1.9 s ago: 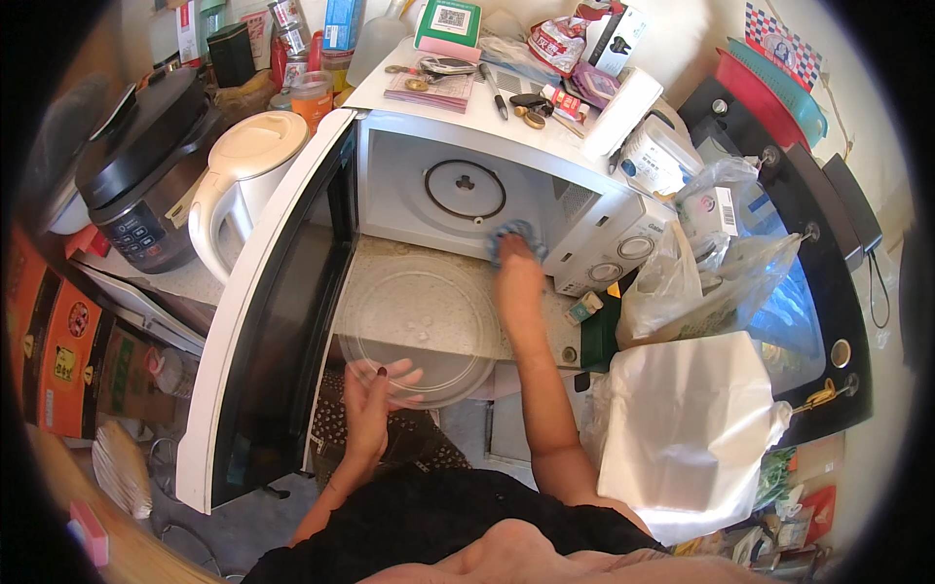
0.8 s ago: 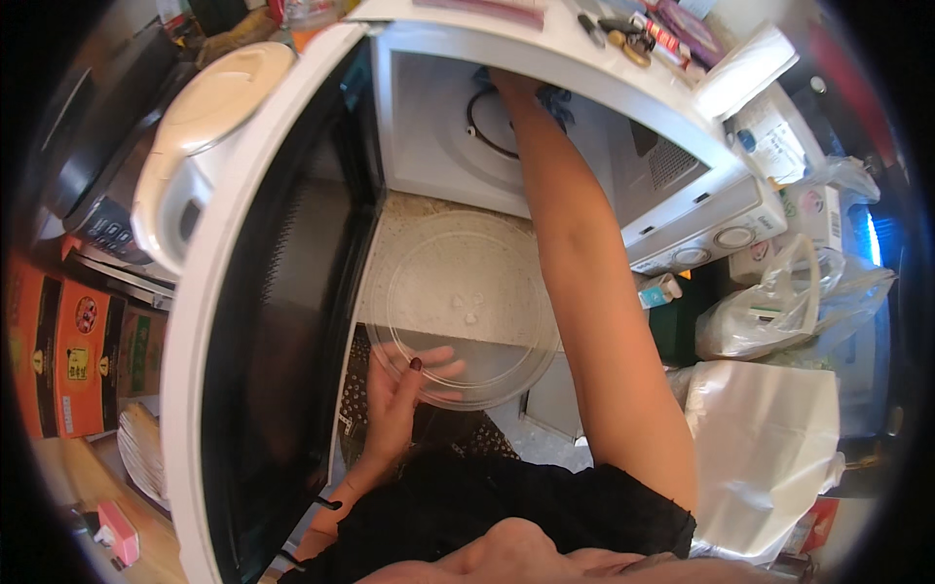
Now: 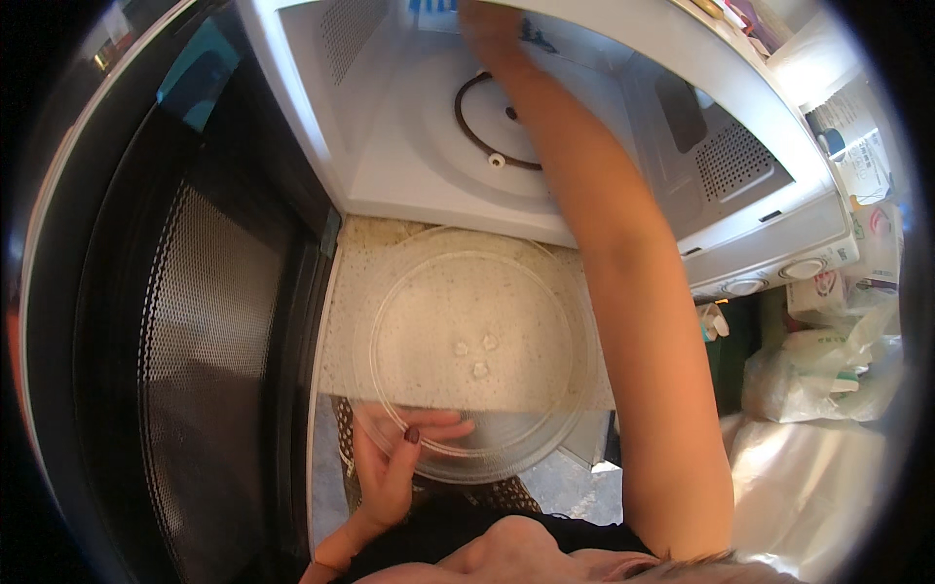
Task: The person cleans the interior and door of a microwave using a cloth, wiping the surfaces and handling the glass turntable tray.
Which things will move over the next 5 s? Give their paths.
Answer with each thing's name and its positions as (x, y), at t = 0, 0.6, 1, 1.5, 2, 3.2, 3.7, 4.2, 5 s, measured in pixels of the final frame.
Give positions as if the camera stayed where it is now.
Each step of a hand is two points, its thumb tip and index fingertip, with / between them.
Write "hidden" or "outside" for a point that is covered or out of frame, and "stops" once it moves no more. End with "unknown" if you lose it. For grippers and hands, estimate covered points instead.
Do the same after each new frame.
blue striped cloth: (456, 18) (532, 37) (468, 37) (449, 41) (496, 64) hidden (486, 62) (474, 58) (447, 54)
right hand: (459, 9)/outside (494, 13)/outside (476, 4)/outside (458, 8)/outside (480, 17)/outside (449, 9)/outside (459, 13)/outside (451, 7)/outside (429, 8)/outside

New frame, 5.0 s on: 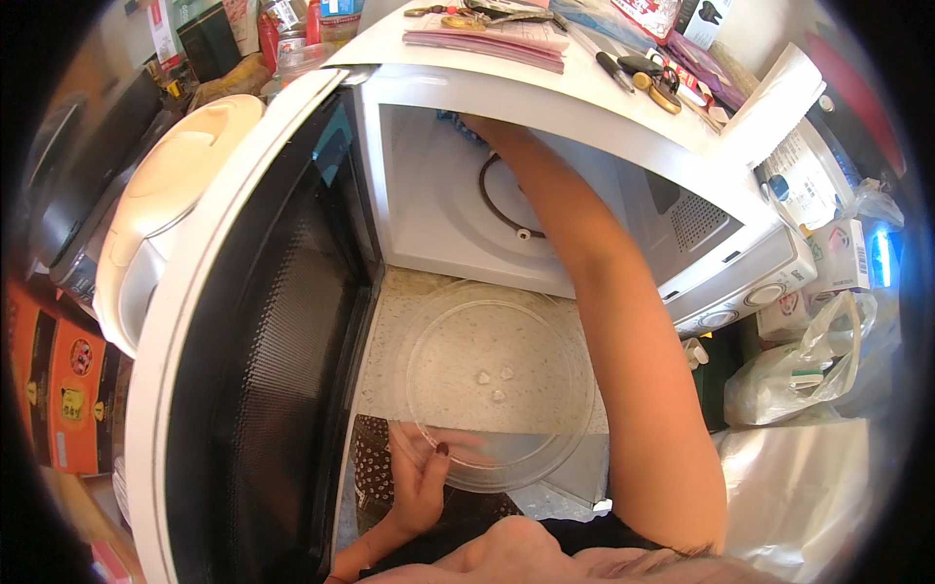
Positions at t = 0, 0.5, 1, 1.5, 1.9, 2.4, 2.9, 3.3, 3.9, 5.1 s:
blue striped cloth: (465, 127) (458, 133) (442, 150) (461, 144) (524, 145) (471, 141) (457, 123) (552, 106) (452, 88) (523, 132)
dark turntable roller ring: (532, 193) (532, 193) (549, 206) (537, 208) stops
right hand: (451, 84)/(460, 65) (441, 94)/(449, 71) (424, 113)/(434, 92) (445, 75)/(454, 59) (547, 90)/(554, 77) (471, 77)/(479, 64) (463, 78)/(469, 65) (564, 91)/(569, 81) (473, 82)/(476, 69) (607, 81)/(604, 62)

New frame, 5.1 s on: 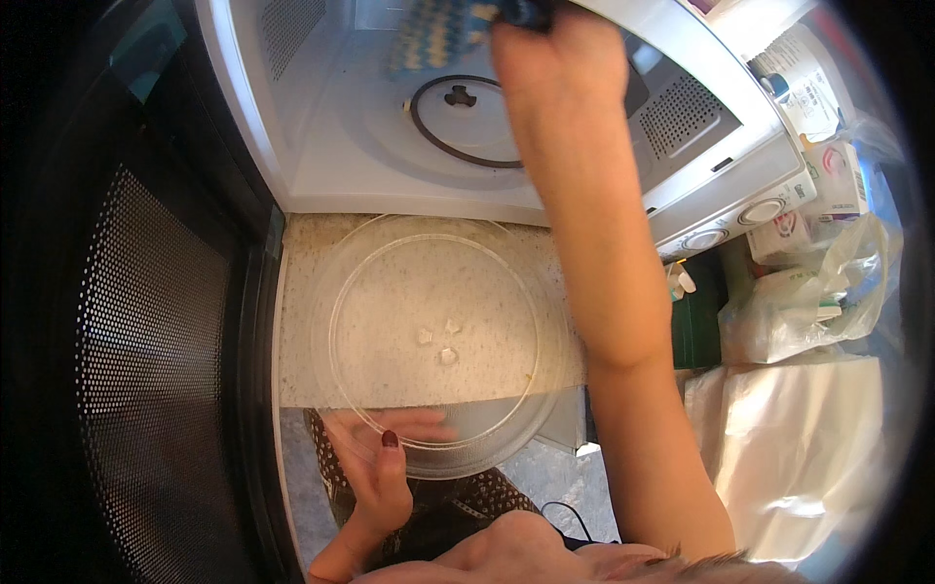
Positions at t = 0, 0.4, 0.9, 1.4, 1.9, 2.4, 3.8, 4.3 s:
blue striped cloth: (456, 29) (562, 32) (635, 98) (613, 68) (611, 53) (559, 81) (583, 71) (561, 78)
left hand: (393, 435)/(377, 406) (395, 433)/(383, 394) (395, 427)/(364, 376) (394, 426)/(361, 377) (390, 430)/(371, 381) (399, 427)/(378, 388) (422, 444)/(389, 409) (433, 443)/(405, 409)
right hand: outside (641, 26)/(629, 10) (583, 95)/(611, 55) (570, 99)/(576, 90) (570, 42)/(572, 26) (542, 110)/(544, 99) (560, 83)/(562, 76) (548, 105)/(551, 99)

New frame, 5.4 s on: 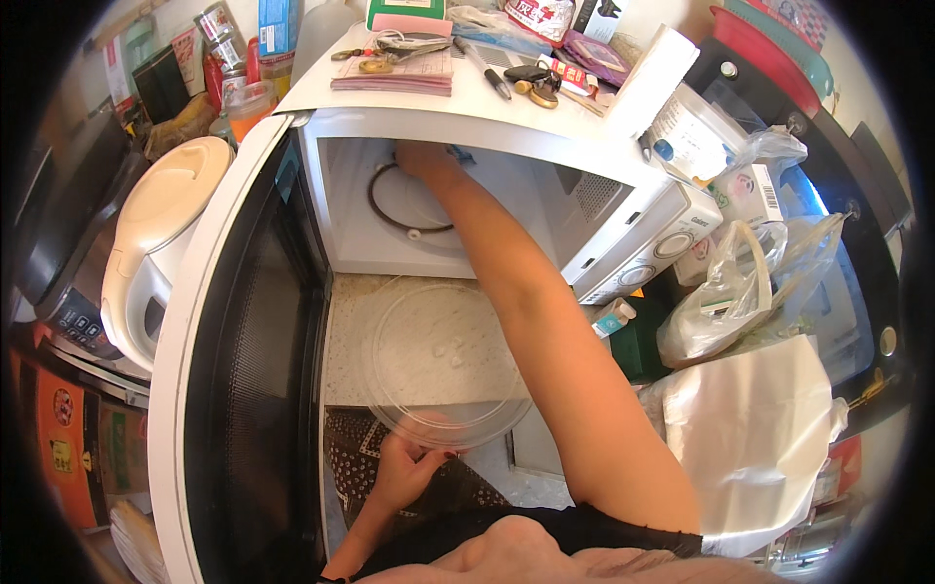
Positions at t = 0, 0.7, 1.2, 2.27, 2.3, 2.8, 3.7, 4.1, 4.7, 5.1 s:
blue striped cloth: (450, 155) (429, 151) (414, 149) (402, 199) (406, 198) (533, 220) (534, 224) (533, 230) (529, 212) (470, 167)
dark turntable roller ring: (416, 197) (444, 199) (442, 202) (484, 199) (484, 199) (439, 170) (458, 182) (458, 182) (458, 182) (426, 194)
left hand: (448, 449)/(447, 422) (446, 446)/(442, 415) (445, 446)/(440, 415) (451, 440)/(443, 409) (450, 439)/(443, 408) (447, 434)/(441, 404) (451, 435)/(444, 406) stops
right hand: (411, 134)/(409, 119) (464, 132)/(462, 119) (386, 156)/(383, 145) (359, 239)/(373, 208) (357, 238)/(375, 207) (486, 243)/(497, 249) (511, 256)/(522, 237) (507, 260)/(523, 243) (539, 231)/(536, 225) (471, 174)/(472, 165)

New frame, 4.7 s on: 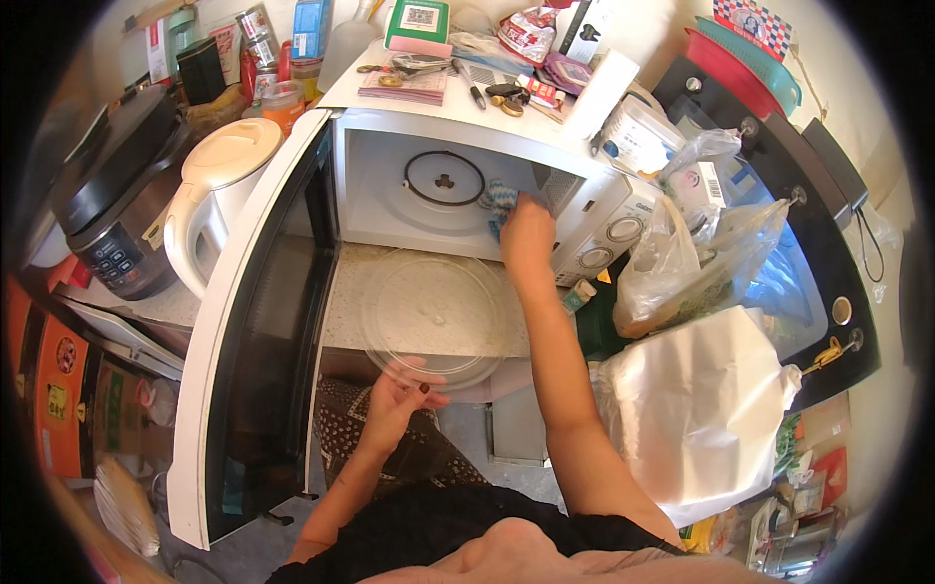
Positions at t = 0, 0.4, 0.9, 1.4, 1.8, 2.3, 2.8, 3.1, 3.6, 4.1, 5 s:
blue striped cloth: (504, 204) (458, 168) (490, 169) (491, 169) (493, 169) hidden hidden hidden hidden (469, 156) (397, 157)
dark turntable roller ring: (444, 178) (419, 187) (450, 209) (448, 196) stops
left hand: (424, 385)/(420, 362) (426, 389)/(423, 366) (423, 393)/(420, 368) (420, 397)/(419, 372) (424, 398)/(423, 372) (420, 397)/(418, 371) stops
right hand: (511, 221)/(510, 215) (459, 174)/(460, 166) (446, 142)/(449, 132) (429, 146)/(430, 139) (438, 139)/(436, 131) (462, 145)/(460, 134) (413, 122)/(414, 111) (432, 124)/(433, 113) (479, 129)/(480, 118) (414, 119)/(416, 106) (382, 111)/(381, 101)

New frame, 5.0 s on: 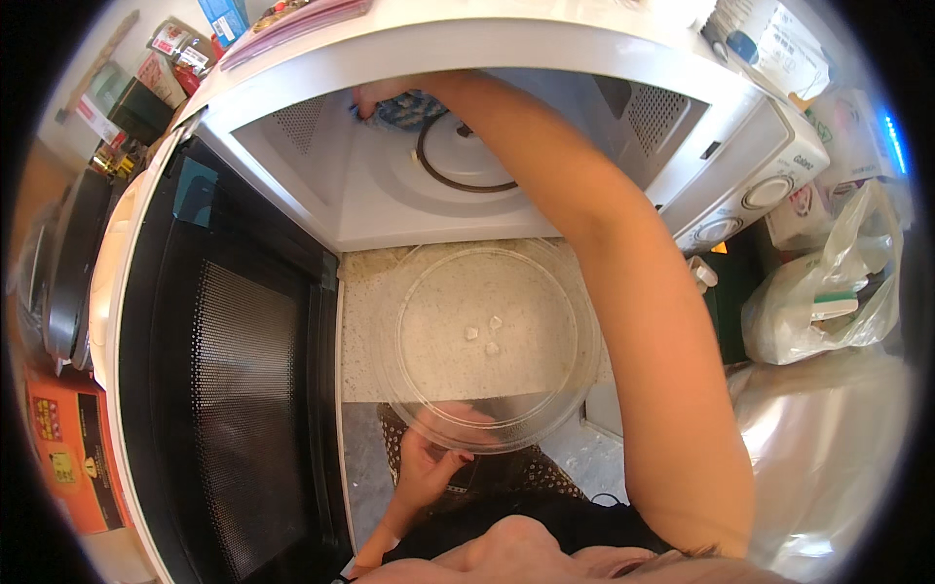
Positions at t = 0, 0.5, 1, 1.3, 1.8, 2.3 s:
blue striped cloth: (402, 109) (364, 95) (350, 124) (323, 111) (302, 140) (325, 68)
left hand: (472, 450)/(463, 410) (471, 454)/(464, 415) (470, 452)/(463, 415) (473, 454)/(462, 419) (480, 459)/(455, 420) (489, 459)/(449, 417)
right hand: (359, 60)/(355, 49) (339, 60)/(336, 44) (317, 111)/(311, 95) (287, 73)/(291, 59) (270, 135)/(254, 111) (329, 19)/(326, 19)

